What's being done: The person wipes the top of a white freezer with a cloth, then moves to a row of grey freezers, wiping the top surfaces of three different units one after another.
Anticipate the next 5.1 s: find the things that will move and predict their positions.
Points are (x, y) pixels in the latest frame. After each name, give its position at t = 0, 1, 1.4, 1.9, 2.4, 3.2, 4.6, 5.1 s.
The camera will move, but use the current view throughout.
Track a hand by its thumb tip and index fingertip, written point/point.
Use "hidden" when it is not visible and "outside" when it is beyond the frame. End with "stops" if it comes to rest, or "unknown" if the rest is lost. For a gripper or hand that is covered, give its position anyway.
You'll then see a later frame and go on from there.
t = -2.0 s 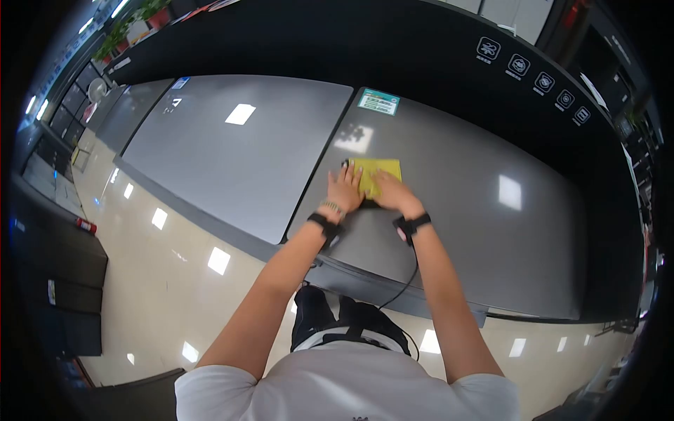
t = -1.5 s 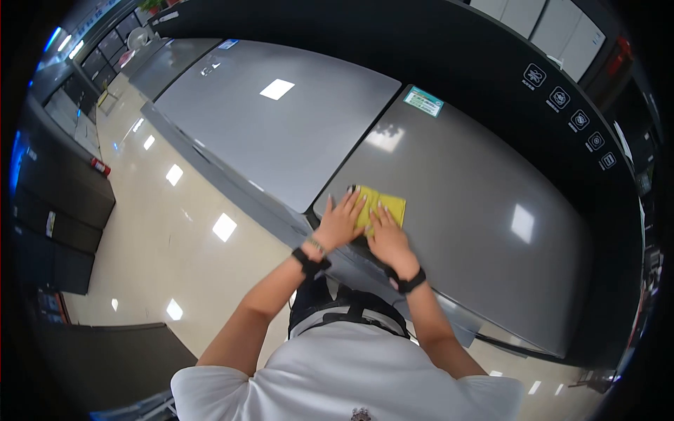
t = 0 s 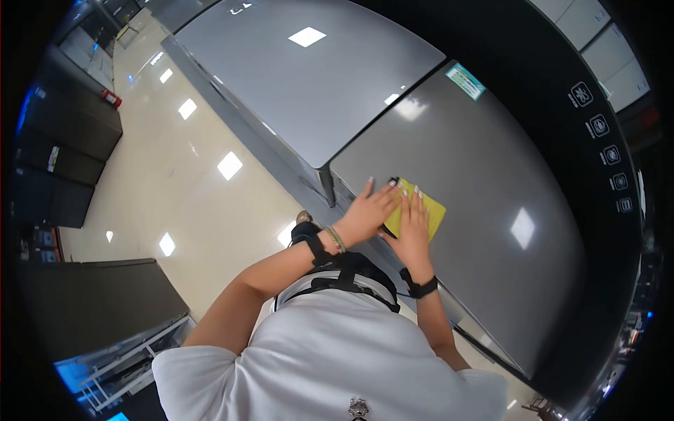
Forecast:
yellow and dark grey cleaning cloth: (411, 210) (320, 130) (344, 105) (303, 129) (333, 93) (335, 110) (303, 120) (326, 150)
left hand: (382, 229)/(401, 196) (293, 158)/(309, 117) (322, 118)/(340, 88) (278, 144)/(302, 112) (312, 106)/(326, 78) (315, 112)/(337, 95) (279, 129)/(303, 105) (306, 169)/(333, 136)
right hand: (385, 233)/(406, 194) (289, 157)/(313, 115) (317, 118)/(346, 88) (279, 146)/(308, 126) (322, 100)/(341, 86) (317, 116)/(336, 103) (286, 143)/(302, 121) (310, 169)/(324, 147)

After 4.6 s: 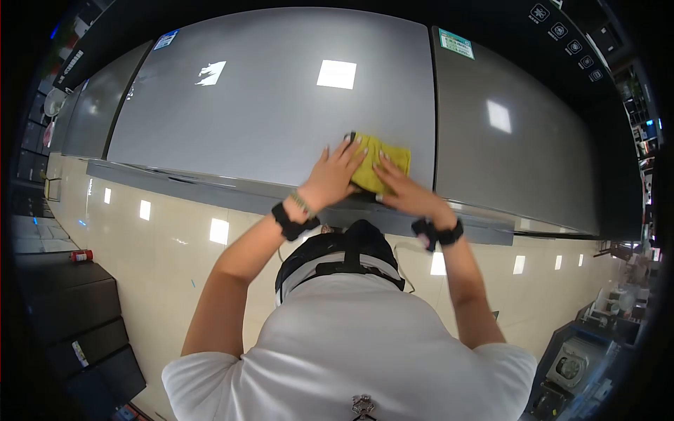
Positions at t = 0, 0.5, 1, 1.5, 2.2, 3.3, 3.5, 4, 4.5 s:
yellow and dark grey cleaning cloth: (376, 165) (422, 182) (299, 165) (263, 166) (387, 164) (220, 157) (267, 154) (199, 137) (210, 146)
left hand: (350, 188)/(364, 150) (406, 208)/(416, 164) (290, 197)/(278, 159) (273, 195)/(247, 161) (383, 196)/(385, 158) (78, 324)/(71, 300) (88, 281)/(82, 263) (133, 239)/(127, 231) (209, 163)/(207, 139)
right hand: (380, 199)/(376, 166) (421, 208)/(422, 181) (304, 189)/(288, 163) (277, 183)/(257, 162) (383, 193)/(386, 162) (222, 175)/(219, 150) (266, 174)/(268, 148) (198, 152)/(196, 130) (218, 164)/(213, 140)

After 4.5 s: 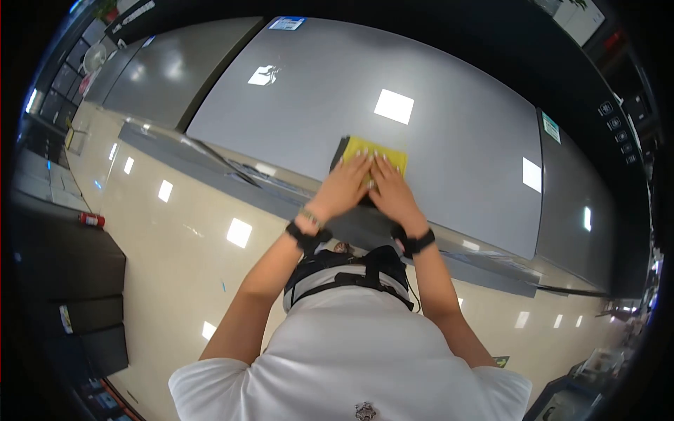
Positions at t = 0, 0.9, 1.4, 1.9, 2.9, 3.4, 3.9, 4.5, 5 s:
yellow and dark grey cleaning cloth: (370, 168) (407, 175) (418, 165) (408, 197) (410, 202) (430, 183) (455, 156) (486, 166) (515, 240)
left hand: (366, 186)/(369, 160) (402, 192)/(413, 166) (419, 177)/(427, 156) (402, 222)/(417, 195) (402, 232)/(417, 199) (422, 218)/(438, 178) unknown
right hand: (373, 190)/(373, 162) (405, 195)/(413, 173) (419, 181)/(426, 159) (405, 226)/(417, 199) (408, 234)/(417, 204) (422, 224)/(436, 183) (450, 191)/(461, 153) (481, 195)/(492, 161) (505, 274)/(520, 248)

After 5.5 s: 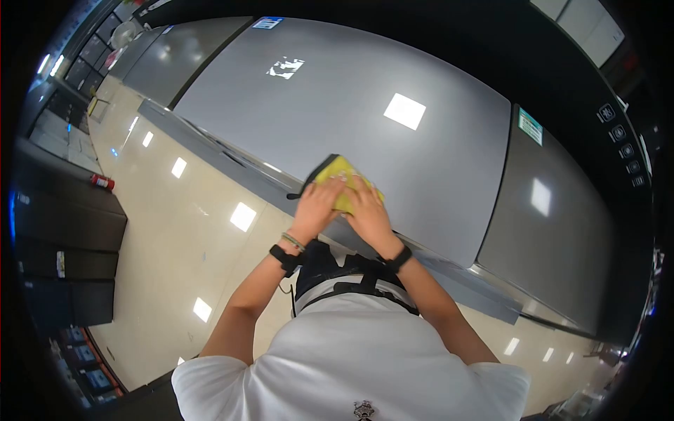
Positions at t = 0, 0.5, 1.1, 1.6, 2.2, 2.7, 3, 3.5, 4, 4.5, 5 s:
yellow and dark grey cleaning cloth: (342, 186) (369, 200) (375, 198) (271, 146) (242, 134) (285, 155) (249, 136) (202, 116) (262, 151) (362, 167) (400, 128)
left hand: (338, 214)/(343, 184) (361, 221)/(372, 189) (364, 219)/(378, 186) (264, 167)/(271, 135) (233, 153)/(240, 125) (277, 170)/(287, 144) (244, 156)/(249, 128) (202, 131)/(198, 106) (256, 171)/(267, 140) (353, 182)/(382, 156) (398, 136)/(410, 111)
right hand: (349, 212)/(349, 185) (382, 228)/(372, 204) (379, 227)/(377, 196) (275, 172)/(271, 143) (241, 158)/(239, 134) (281, 180)/(285, 153) (249, 156)/(252, 132) (203, 128)/(200, 112) (254, 172)/(262, 150) (355, 172)/(373, 158) (400, 135)/(410, 118)

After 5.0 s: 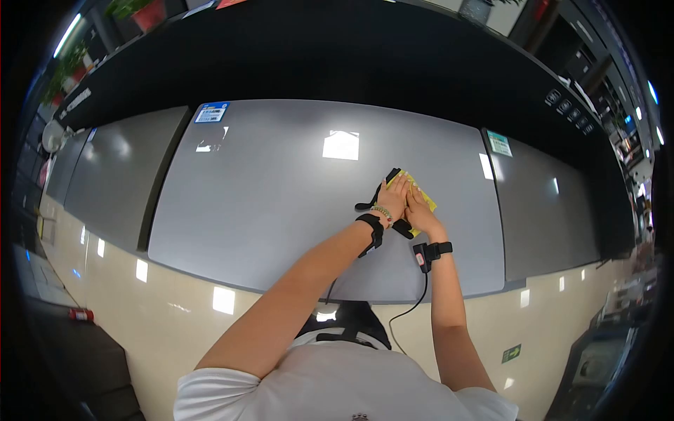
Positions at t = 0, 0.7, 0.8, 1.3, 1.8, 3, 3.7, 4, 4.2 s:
yellow and dark grey cleaning cloth: (403, 201) (281, 183) (254, 187) (189, 257) (297, 279) (174, 257) (273, 262) (279, 239) (245, 263)
left hand: (404, 209)/(407, 181) (284, 195)/(278, 164) (255, 197)/(249, 169) (196, 275)/(181, 246) (294, 298)/(302, 261) (183, 271)/(162, 245) (282, 291)/(277, 240) (274, 258)/(278, 221) (239, 279)/(240, 245)
right hand: (407, 209)/(408, 187) (273, 190)/(279, 170) (245, 194)/(250, 174) (189, 279)/(186, 252) (294, 303)/(299, 278) (179, 270)/(168, 253) (279, 277)/(277, 252) (274, 246)/(282, 227) (242, 275)/(245, 253)

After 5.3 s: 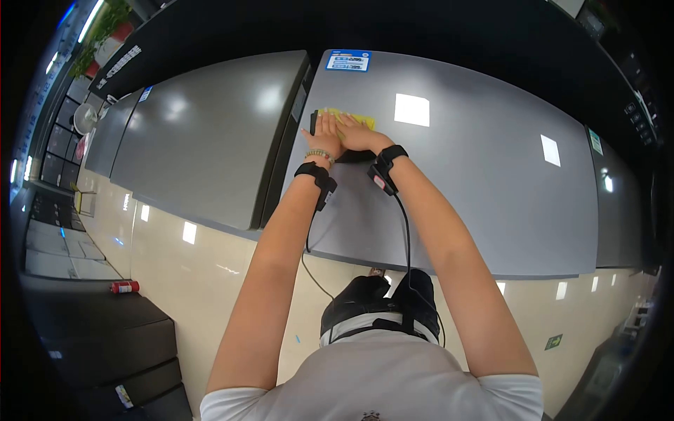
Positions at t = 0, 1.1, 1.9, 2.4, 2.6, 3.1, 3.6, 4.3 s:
yellow and dark grey cleaning cloth: (343, 134) (366, 163) (436, 225) (450, 184) (446, 217) (435, 243) (331, 233) (381, 239)
left hand: (345, 143)/(333, 115) (361, 174)/(353, 144) (429, 235)/(435, 202) (442, 192)/(446, 165) (435, 224)/(441, 197) (426, 257)/(435, 228) (321, 255)/(317, 223) (367, 261)/(377, 229)
right hand: (337, 140)/(334, 118) (365, 175)/(360, 148) (435, 238)/(439, 214) (448, 193)/(451, 173) (441, 233)/(448, 211) (428, 263)/(439, 243) (330, 256)/(324, 232) (386, 263)/(381, 245)

